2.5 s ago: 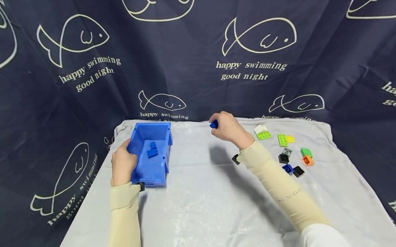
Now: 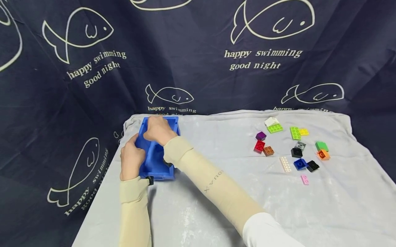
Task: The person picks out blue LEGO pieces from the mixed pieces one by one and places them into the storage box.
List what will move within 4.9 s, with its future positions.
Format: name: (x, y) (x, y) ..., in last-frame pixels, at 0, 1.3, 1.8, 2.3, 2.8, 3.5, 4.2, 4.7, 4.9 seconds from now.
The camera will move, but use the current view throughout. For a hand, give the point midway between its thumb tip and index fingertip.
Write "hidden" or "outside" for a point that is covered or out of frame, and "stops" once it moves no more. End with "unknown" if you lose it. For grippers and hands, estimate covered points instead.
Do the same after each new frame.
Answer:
right hand: (152, 134) (154, 127) (165, 119) (196, 119) (234, 125) (288, 140) (309, 156) (304, 161) (302, 162)

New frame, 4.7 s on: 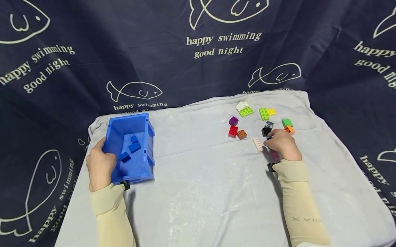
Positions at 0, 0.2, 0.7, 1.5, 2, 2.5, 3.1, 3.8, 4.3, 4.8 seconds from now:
square dark blue LEGO brick: (269, 141) (268, 141) (268, 140) (266, 136) (262, 135) (254, 135) (243, 130) (215, 124) (202, 122) (182, 120)
right hand: (272, 141) (271, 143) (271, 143) (269, 140) (263, 138) (255, 137) (245, 131) (218, 124) (204, 122) (185, 120)

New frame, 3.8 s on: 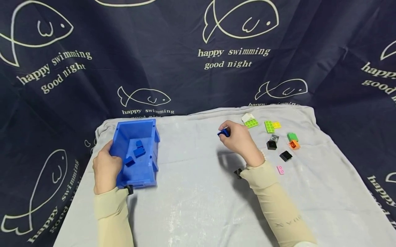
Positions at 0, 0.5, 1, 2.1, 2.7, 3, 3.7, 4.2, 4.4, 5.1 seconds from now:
square dark blue LEGO brick: (224, 132) (211, 130) (192, 127) (155, 128) (135, 131) (127, 130) hidden hidden hidden (131, 151)
right hand: (225, 133) (211, 130) (193, 127) (156, 129) (136, 132) (131, 131) (130, 135) (129, 140) stops

